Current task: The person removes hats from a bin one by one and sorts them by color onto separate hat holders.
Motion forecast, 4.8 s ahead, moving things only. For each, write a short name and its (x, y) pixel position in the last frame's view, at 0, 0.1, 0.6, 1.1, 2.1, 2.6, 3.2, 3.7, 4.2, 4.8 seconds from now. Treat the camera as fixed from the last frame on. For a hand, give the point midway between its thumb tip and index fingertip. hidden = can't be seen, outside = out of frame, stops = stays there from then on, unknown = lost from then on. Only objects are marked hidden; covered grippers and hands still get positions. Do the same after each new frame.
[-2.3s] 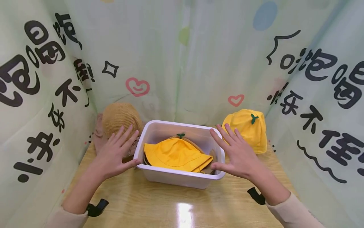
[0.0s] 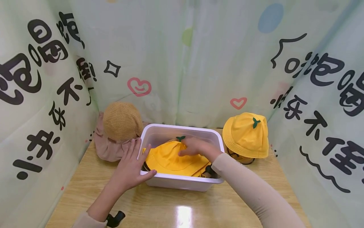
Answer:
yellow bucket hat with green sprout: (175, 160) (175, 160) (176, 160) (182, 153) (214, 132) (225, 127) (236, 122) (248, 119) (261, 117) (274, 119)
right hand: (185, 149) (185, 150) (187, 144) (193, 133) (231, 115) (242, 110) (258, 103) (273, 101) (287, 100) (300, 100)

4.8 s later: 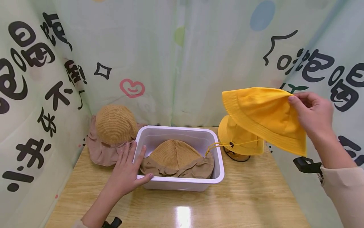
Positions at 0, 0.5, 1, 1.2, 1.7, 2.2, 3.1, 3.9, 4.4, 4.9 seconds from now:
yellow bucket hat with green sprout: (267, 117) (278, 117) (281, 116) (282, 114) (277, 115) (267, 118) (254, 126) (246, 130) (245, 131) (249, 126)
right hand: (292, 98) (304, 97) (308, 95) (309, 92) (301, 94) (290, 98) (266, 103) (261, 109) (262, 111) (276, 102)

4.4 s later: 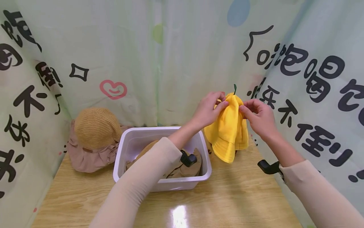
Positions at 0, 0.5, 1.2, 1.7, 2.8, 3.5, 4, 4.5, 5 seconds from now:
yellow bucket hat with green sprout: (227, 127) (232, 121) (236, 115) (235, 116) (235, 125) (234, 126) (230, 127) stops
left hand: (231, 103) (231, 95) (234, 92) (234, 94) (232, 103) (234, 108) (244, 118) (237, 121) (236, 124)
right hand: (243, 107) (256, 97) (262, 93) (260, 96) (256, 106) (254, 110) (246, 110) (240, 115) (239, 123)

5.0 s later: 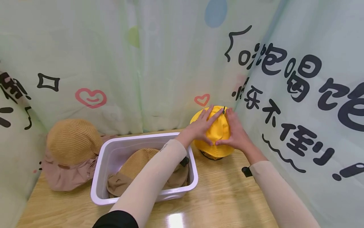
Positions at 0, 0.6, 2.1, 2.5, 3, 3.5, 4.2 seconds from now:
left hand: (221, 127) (220, 127) (217, 128) (217, 127) (207, 116) (183, 120) (156, 130)
right hand: (225, 126) (223, 128) (221, 127) (221, 127) (217, 129) (201, 135) (183, 158)

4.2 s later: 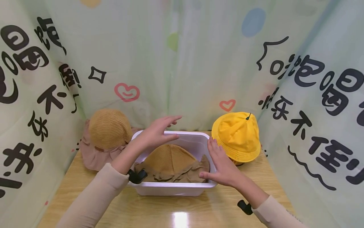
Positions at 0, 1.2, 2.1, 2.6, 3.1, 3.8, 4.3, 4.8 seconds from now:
tan woven hat with cloth brim: (172, 165) (172, 165) (172, 165) (172, 165) (172, 165) (175, 164) (175, 161) (178, 148)
left hand: (186, 126) (173, 141) (173, 147) (173, 149) (174, 150) (175, 147) (173, 141) (173, 131)

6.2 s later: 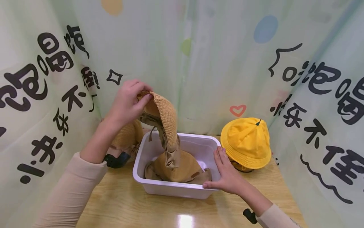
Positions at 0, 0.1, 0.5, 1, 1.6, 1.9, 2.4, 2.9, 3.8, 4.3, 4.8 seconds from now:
tan woven hat with cloth brim: (163, 125) (159, 122) (145, 119) (131, 118) (129, 123) (129, 124) (128, 125) (135, 125) (133, 131) (134, 126) (123, 121)
left hand: (157, 95) (152, 93) (137, 86) (124, 87) (122, 94) (123, 95) (124, 94) (132, 96) (141, 111) (127, 107) (111, 99)

